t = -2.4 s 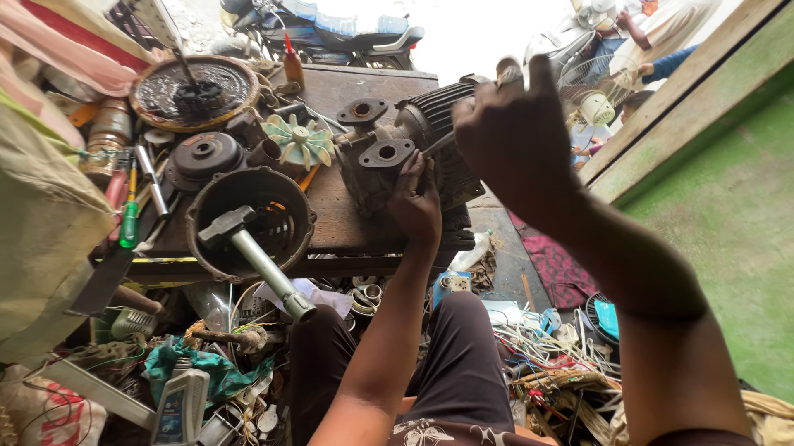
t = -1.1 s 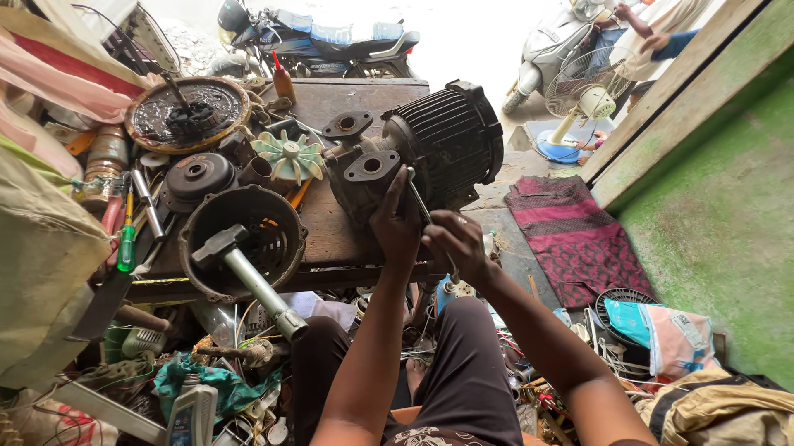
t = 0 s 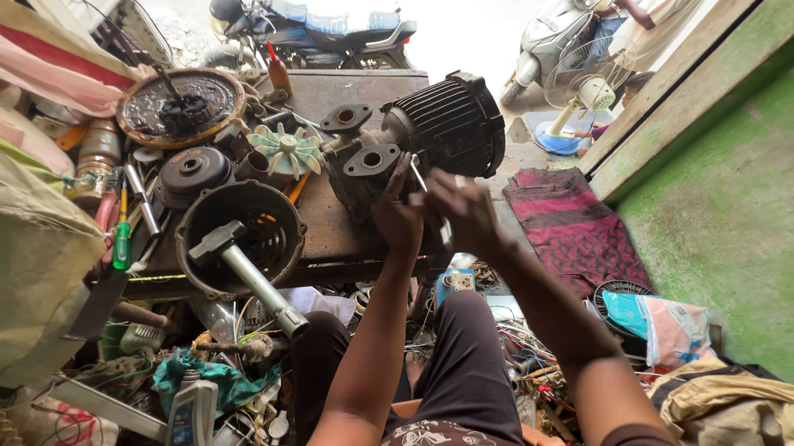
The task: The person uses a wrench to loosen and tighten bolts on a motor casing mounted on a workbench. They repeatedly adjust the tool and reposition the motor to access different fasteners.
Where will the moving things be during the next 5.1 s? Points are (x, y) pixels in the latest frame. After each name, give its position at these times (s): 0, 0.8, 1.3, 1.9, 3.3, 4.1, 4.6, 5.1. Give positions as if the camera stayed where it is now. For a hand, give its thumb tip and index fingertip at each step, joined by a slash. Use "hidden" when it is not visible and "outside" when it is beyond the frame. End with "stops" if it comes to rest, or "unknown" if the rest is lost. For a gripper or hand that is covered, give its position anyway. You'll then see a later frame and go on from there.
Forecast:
silver metal wrench: (429, 198) (434, 182) (390, 114) (387, 123) (419, 181) (388, 111) (417, 172) (411, 179)
left hand: (411, 182)/(407, 155) (410, 173)/(401, 155) (411, 166)/(400, 161) (413, 172)/(405, 160) (399, 168)/(403, 171) (412, 188)/(404, 163) (416, 188)/(413, 164) (411, 200)/(404, 175)
right hand: (419, 204)/(431, 203) (425, 178)/(438, 187) (359, 92)/(389, 109) (354, 108)/(372, 102) (409, 179)/(422, 189) (355, 84)/(377, 91) (402, 172)/(418, 169) (400, 223)/(405, 164)

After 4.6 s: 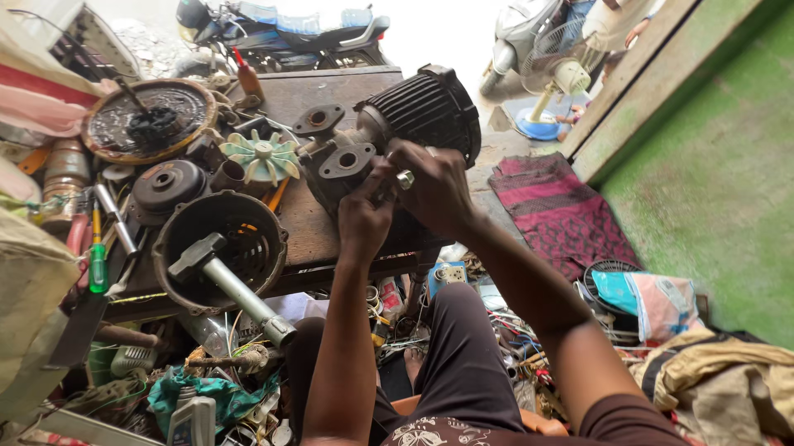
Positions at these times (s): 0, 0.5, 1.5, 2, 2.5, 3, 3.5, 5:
silver metal wrench: (396, 170) (389, 177) (399, 213) (419, 172) (416, 188) (413, 202) (413, 213) (411, 206)
left hand: (398, 185)/(392, 161) (395, 197)/(385, 173) (394, 176)/(378, 155) (386, 166)/(388, 151) (387, 171)/(392, 160) (383, 175)/(389, 157) (396, 172)/(387, 155) (395, 171)/(391, 159)
right hand: (381, 171)/(397, 166) (381, 222)/(382, 163) (407, 240)/(401, 216) (423, 171)/(431, 174) (387, 133)/(381, 119) (415, 214)/(421, 224) (414, 240)/(426, 256) (405, 242)/(423, 225)

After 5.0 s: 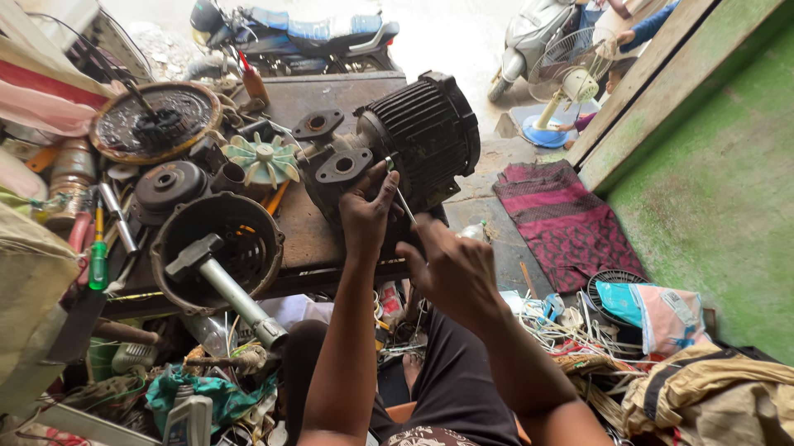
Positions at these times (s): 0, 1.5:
silver metal wrench: (408, 212) (425, 210)
right hand: (402, 247)/(420, 231) (425, 224)/(436, 227)

